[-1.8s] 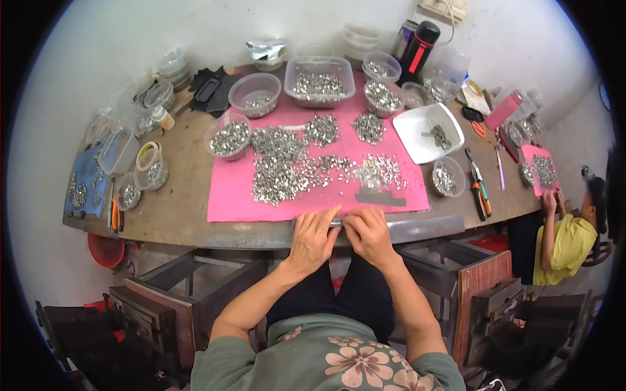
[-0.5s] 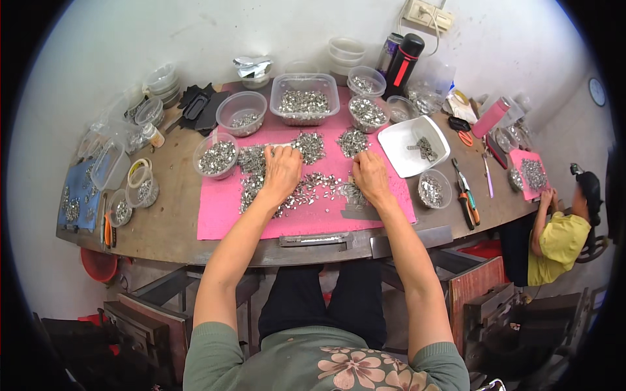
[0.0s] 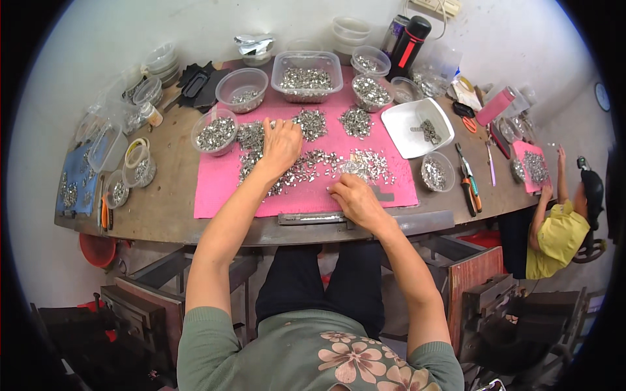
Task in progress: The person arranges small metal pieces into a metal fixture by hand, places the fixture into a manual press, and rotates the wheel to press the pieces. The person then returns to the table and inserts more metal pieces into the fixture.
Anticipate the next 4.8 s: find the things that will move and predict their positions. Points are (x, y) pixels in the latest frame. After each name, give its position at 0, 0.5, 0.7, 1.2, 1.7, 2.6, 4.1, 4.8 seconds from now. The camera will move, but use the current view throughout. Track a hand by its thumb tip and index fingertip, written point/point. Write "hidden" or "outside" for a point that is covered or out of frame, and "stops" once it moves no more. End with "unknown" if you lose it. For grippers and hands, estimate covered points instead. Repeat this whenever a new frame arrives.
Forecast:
long dark metal fixture: (314, 219) (314, 219) (315, 219) (325, 219) (331, 217) (320, 218) stops
left hand: (298, 137)/(296, 134) (299, 138)/(296, 134) (301, 137)/(299, 135) (319, 209)/(318, 206) (325, 216)/(325, 212) (348, 182)/(348, 177) (346, 183)/(347, 177) (317, 199)/(320, 191)
right hand: (334, 196)/(335, 192) (342, 202)/(345, 199) (345, 214)/(346, 211) (344, 217)/(345, 213) (351, 215)/(351, 211) (366, 190)/(365, 185) (360, 189)/(364, 189) (342, 214)/(344, 212)

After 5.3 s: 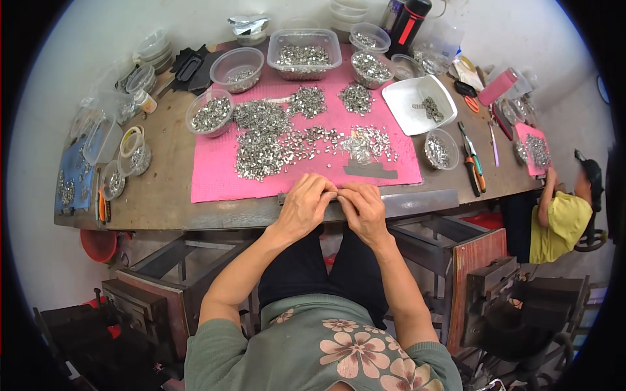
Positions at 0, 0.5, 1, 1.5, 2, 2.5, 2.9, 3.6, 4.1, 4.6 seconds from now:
left hand: (331, 192)/(330, 188) (333, 198)/(331, 194) (330, 198)/(330, 186) (325, 202)/(325, 190) (321, 203)/(321, 189) (323, 203)/(322, 189) (322, 203)/(324, 188) (251, 146)/(253, 139) (255, 121)/(257, 118) (309, 173)/(314, 167)
right hand: (345, 195)/(344, 189) (367, 186)/(365, 179) (366, 166)/(369, 165) (365, 171)/(370, 169) (347, 184)/(351, 183) (337, 193)/(341, 191) (337, 194)/(341, 191) (294, 172)/(295, 166) (306, 176)/(310, 173) (321, 177)/(326, 173)

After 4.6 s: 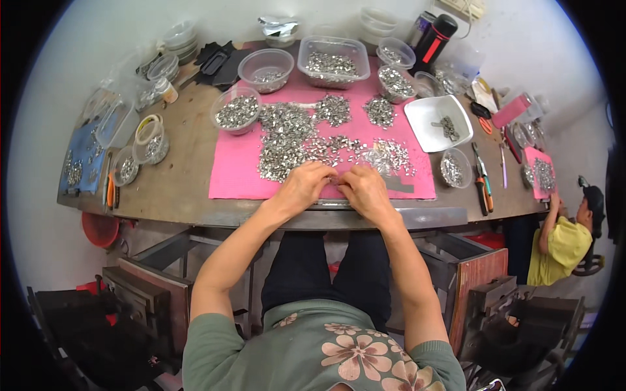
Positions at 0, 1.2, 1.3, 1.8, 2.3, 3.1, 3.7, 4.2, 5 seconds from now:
left hand: (328, 181)/(333, 176) (298, 188)/(303, 185) (297, 189)/(300, 184) (312, 201)/(312, 197) (322, 206)/(321, 200) (311, 176)/(308, 174) (316, 180)/(314, 177) (318, 195)/(316, 191) (334, 207)/(334, 201)
right hand: (339, 186)/(344, 182) (332, 206)/(331, 201) (335, 203)/(334, 197) (346, 180)/(353, 180) (349, 187)/(351, 183) (336, 206)/(336, 201) (337, 204)/(338, 201) (338, 205)/(338, 201) (348, 195)/(350, 191)

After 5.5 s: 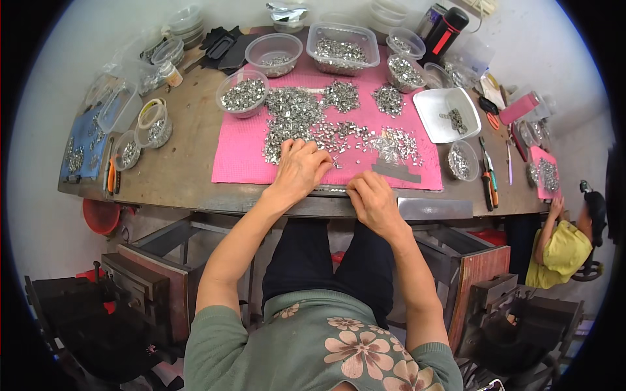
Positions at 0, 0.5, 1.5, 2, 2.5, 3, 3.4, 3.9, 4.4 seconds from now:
long dark metal fixture: (335, 191) (335, 191) (352, 197) (349, 193) (484, 292) (484, 294) (488, 299) stops
left hand: (328, 165)/(327, 162) (327, 166)/(327, 163) (347, 197)/(348, 190) (326, 198)/(323, 181) (484, 269)/(495, 261) (497, 286)/(502, 281) (470, 317)/(497, 291) unknown
right hand: (351, 191)/(354, 188) (342, 166)/(346, 162) (361, 197)/(361, 188) (381, 215)/(389, 191) (471, 316)/(484, 317) (480, 326)/(487, 334) outside unknown

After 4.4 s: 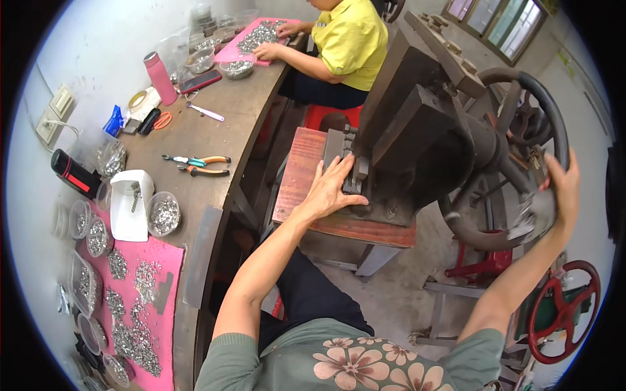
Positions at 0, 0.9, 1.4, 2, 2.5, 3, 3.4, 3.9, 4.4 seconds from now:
long dark metal fixture: (349, 171) (357, 168) (289, 217) (175, 332) (171, 330) (173, 336) (169, 341) (163, 342) (162, 339)
large iron press handwheel: (503, 156) (508, 159) outside stops
left hand: (366, 205)/(350, 156) (347, 171)/(354, 145) (285, 224)/(274, 213) (190, 334)/(178, 332) (185, 332)/(172, 329) (187, 368)/(186, 362) (187, 335)/(167, 336) (181, 330)/(160, 329) (179, 290)/(169, 275)
right hand: (548, 155)/(551, 150) (565, 123)/(575, 106) (344, 217)/(343, 181) (196, 299)/(179, 298) (193, 307)/(172, 293) (191, 308)/(174, 296) (180, 304)/(174, 304) (157, 242)/(141, 235) (188, 271)/(176, 268)

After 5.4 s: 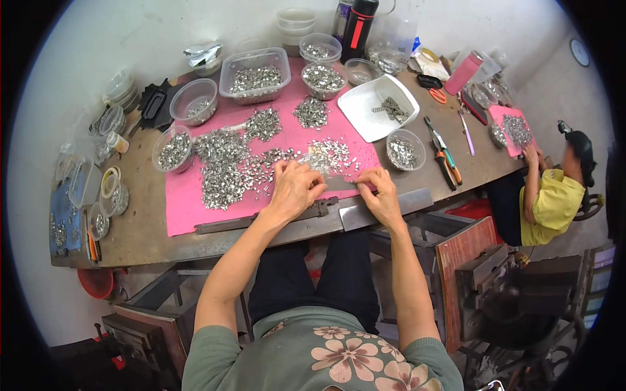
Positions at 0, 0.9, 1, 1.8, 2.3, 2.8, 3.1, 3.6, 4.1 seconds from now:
left hand: (324, 186)/(319, 184) (307, 188)/(308, 186) (302, 198)/(302, 196) (294, 206)/(297, 200) (310, 207)/(305, 196) (300, 205)/(301, 198) (297, 204)/(297, 196) (295, 204)/(296, 193) (305, 209)/(300, 196)
right hand: (361, 183)/(359, 179) (354, 183)/(357, 181) (355, 183)/(359, 181) (315, 209)/(315, 203) (358, 174)/(357, 171) (355, 176)/(357, 173) (352, 176)/(353, 174) (316, 209)/(313, 204) (334, 200)/(334, 194)

